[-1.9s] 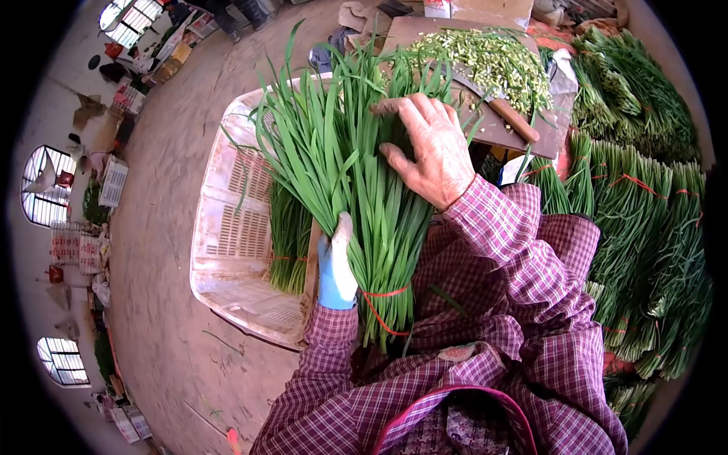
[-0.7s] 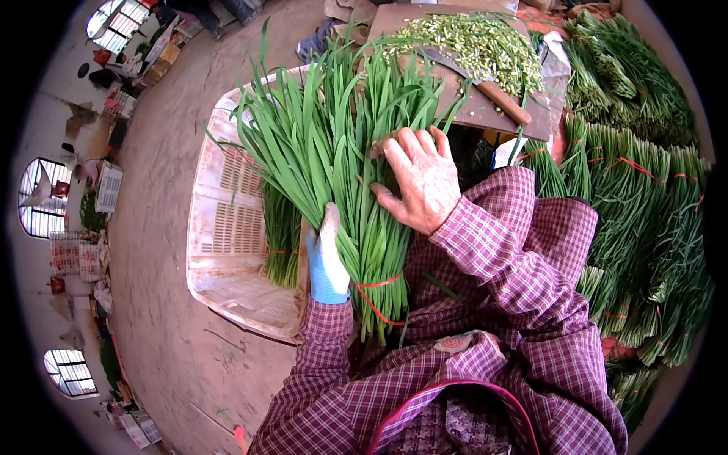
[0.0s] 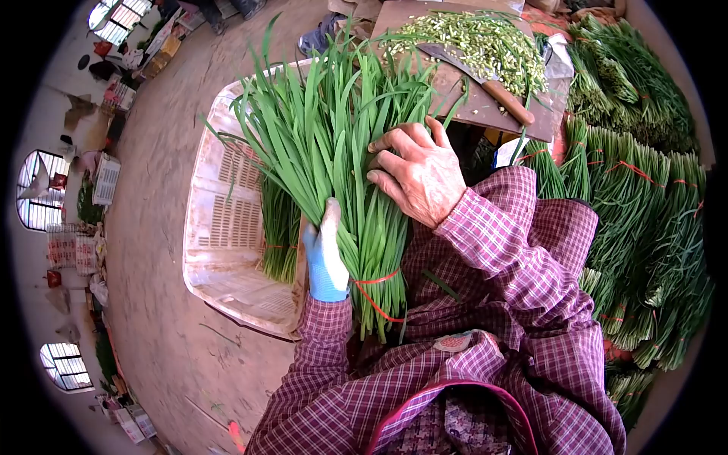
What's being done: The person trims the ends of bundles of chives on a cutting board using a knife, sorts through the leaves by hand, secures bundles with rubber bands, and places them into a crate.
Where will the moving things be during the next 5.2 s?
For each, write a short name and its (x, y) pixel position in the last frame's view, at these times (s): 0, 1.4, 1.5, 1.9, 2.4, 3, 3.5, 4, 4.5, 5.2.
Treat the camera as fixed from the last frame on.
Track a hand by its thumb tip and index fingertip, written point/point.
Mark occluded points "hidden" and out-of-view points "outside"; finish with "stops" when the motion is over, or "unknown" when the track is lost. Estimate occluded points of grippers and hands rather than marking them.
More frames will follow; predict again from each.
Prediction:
bundle of green chives with red band: (341, 173) (345, 175) (346, 175) (348, 173) (340, 166) (323, 166) (332, 174) (337, 177) (341, 176) (330, 176)
left hand: (331, 204)/(334, 188) (328, 205)/(328, 192) (331, 204)/(332, 190) (332, 201)/(331, 186) (319, 195)/(318, 181) (299, 201)/(296, 187) (303, 203)/(304, 189) (310, 203)/(313, 189) (314, 201)/(317, 186) (296, 205)/(304, 190)
right hand: (376, 181)/(383, 164) (373, 188)/(379, 181) (376, 192)/(383, 184) (372, 193)/(377, 181) (384, 172)/(393, 164) (482, 144)/(483, 124) (378, 201)/(373, 189) (372, 194)/(368, 182) (366, 195)/(376, 185) (450, 131)/(459, 119)

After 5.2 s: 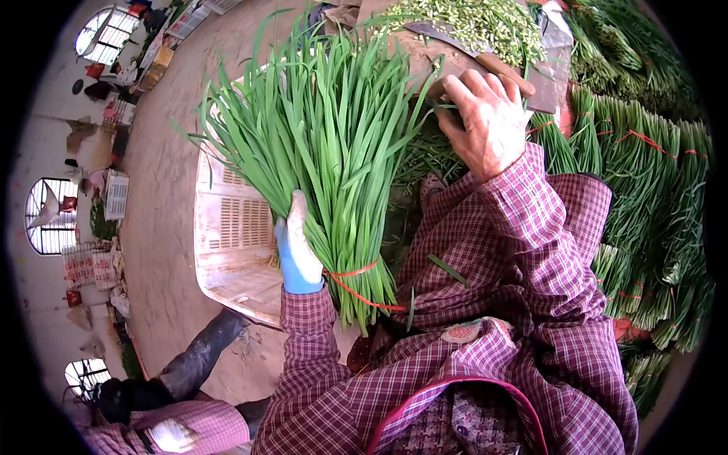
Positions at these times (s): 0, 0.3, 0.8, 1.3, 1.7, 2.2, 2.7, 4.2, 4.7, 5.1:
bundle of green chives with red band: (324, 168) (341, 162) (349, 172) (350, 171) (348, 170) (353, 176) (355, 173) (352, 177) stops
left hand: (291, 201)/(300, 185) (313, 189)/(329, 169) (341, 211)/(332, 191) (340, 208)/(332, 190) (342, 211)/(332, 192) (340, 214)/(332, 195) (343, 216)/(335, 194) (348, 222)/(330, 198) stops
right hand: (440, 109)/(448, 94) (363, 194)/(366, 181) (385, 209)/(369, 201) (391, 214)/(398, 197) (371, 224)/(362, 216) (388, 227)/(394, 213) (378, 201)/(387, 182) (383, 208)/(388, 205) (388, 210)/(392, 207) (407, 174)/(414, 172)

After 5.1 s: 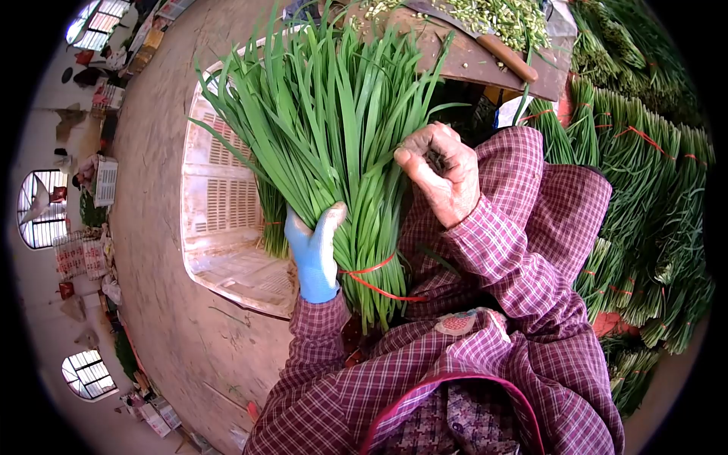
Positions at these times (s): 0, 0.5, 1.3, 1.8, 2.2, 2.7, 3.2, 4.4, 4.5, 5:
bundle of green chives with red band: (341, 163) (332, 156) (375, 160) (396, 151) (442, 145) (469, 148) (456, 143) (423, 113) (424, 113) (404, 113)
left hand: (335, 205)/(316, 181) (317, 188)/(312, 169) (357, 202)/(340, 175) (379, 197)/(362, 169) (427, 187)/(415, 160) (463, 207)/(434, 152) (428, 189)/(417, 168) (394, 157)/(363, 116) (400, 160)/(366, 118) (378, 157)/(342, 118)
right hand: (399, 159)/(407, 157) (353, 212)/(339, 206) (418, 227)/(424, 210) (445, 222)/(443, 208) (485, 241)/(475, 220) (470, 220)/(485, 202) (475, 218)/(483, 203) (418, 177)/(429, 157) (418, 180)/(430, 160) (406, 184)/(415, 169)

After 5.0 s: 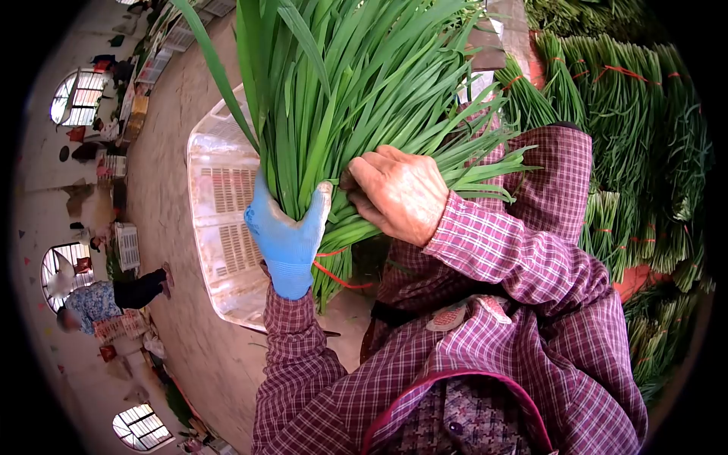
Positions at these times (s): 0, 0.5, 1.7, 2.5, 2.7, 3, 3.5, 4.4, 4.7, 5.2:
bundle of green chives with red band: (338, 136) (338, 136) (330, 141) (295, 155) (301, 148) (296, 149) (297, 150) (289, 150) stops
left hand: (324, 182)/(288, 157) (323, 182)/(285, 160) (317, 180)/(282, 160) (283, 198)/(248, 176) (289, 196)/(254, 173) (288, 197)/(254, 179) (290, 199)/(257, 178) (284, 197)/(252, 178) stops
right hand: (360, 197)/(363, 182) (350, 199)/(350, 182) (360, 197)/(360, 187) (391, 113)/(403, 101) (328, 173)/(335, 162) (330, 180)/(334, 161) (313, 190)/(326, 173) (318, 214)/(315, 202) (321, 213)/(320, 198) (321, 208)/(325, 198)

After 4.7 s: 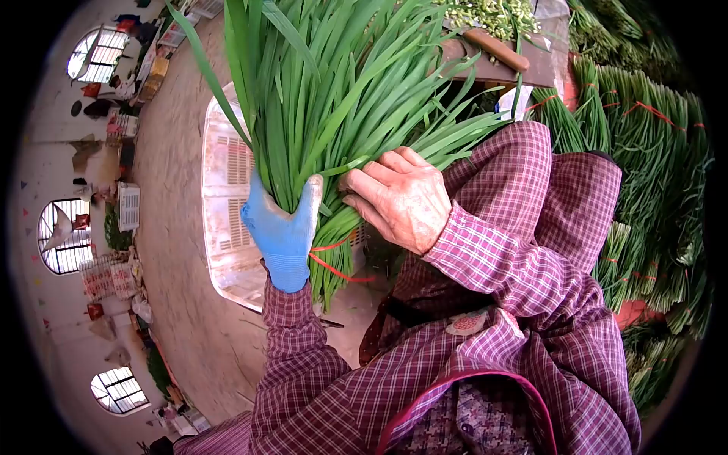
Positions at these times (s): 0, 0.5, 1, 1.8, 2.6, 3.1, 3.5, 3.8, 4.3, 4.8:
left hand: (313, 175)/(278, 152) (319, 175)/(281, 151) (317, 178)/(285, 157) (314, 179)/(280, 159) (317, 179)/(287, 160) (316, 179)/(287, 158) (315, 180)/(286, 159) (312, 182)/(283, 160) (311, 183)/(280, 163) (317, 186)/(290, 165)
right hand: (355, 202)/(358, 186) (357, 197)/(363, 187) (348, 200)/(352, 172) (350, 200)/(355, 182) (343, 205)/(353, 187) (349, 206)/(359, 188) (352, 201)/(360, 189) (351, 197)/(360, 187) (351, 203)/(352, 187) (349, 210)/(347, 198)

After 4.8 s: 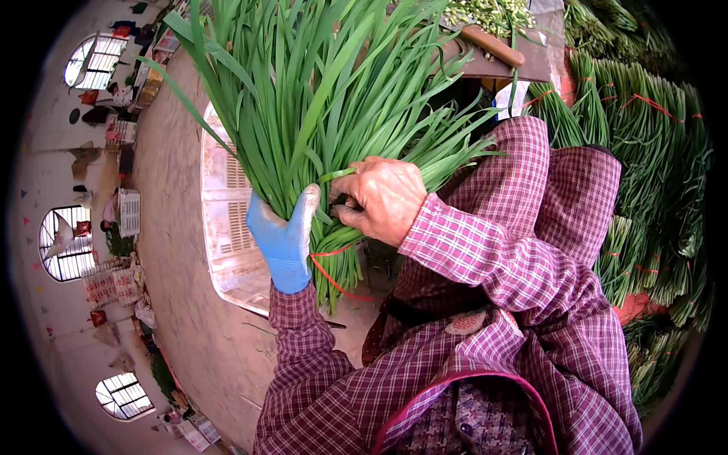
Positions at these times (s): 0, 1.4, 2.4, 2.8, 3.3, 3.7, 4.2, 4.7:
bundle of green chives with red band: (316, 141) (295, 146) (315, 147) (322, 143) (327, 141) (325, 140) (320, 141) (293, 158)
left hand: (312, 188)/(284, 168) (282, 192)/(257, 173) (310, 195)/(288, 172) (319, 191)/(286, 173) (322, 188)/(287, 170) unknown
right hand: (344, 211)/(342, 198) (461, 99)/(472, 88) (343, 203)/(354, 188) (354, 206)/(358, 197) (349, 206)/(353, 193) (346, 208)/(352, 192) (363, 181)/(370, 170) (465, 104)/(473, 96)

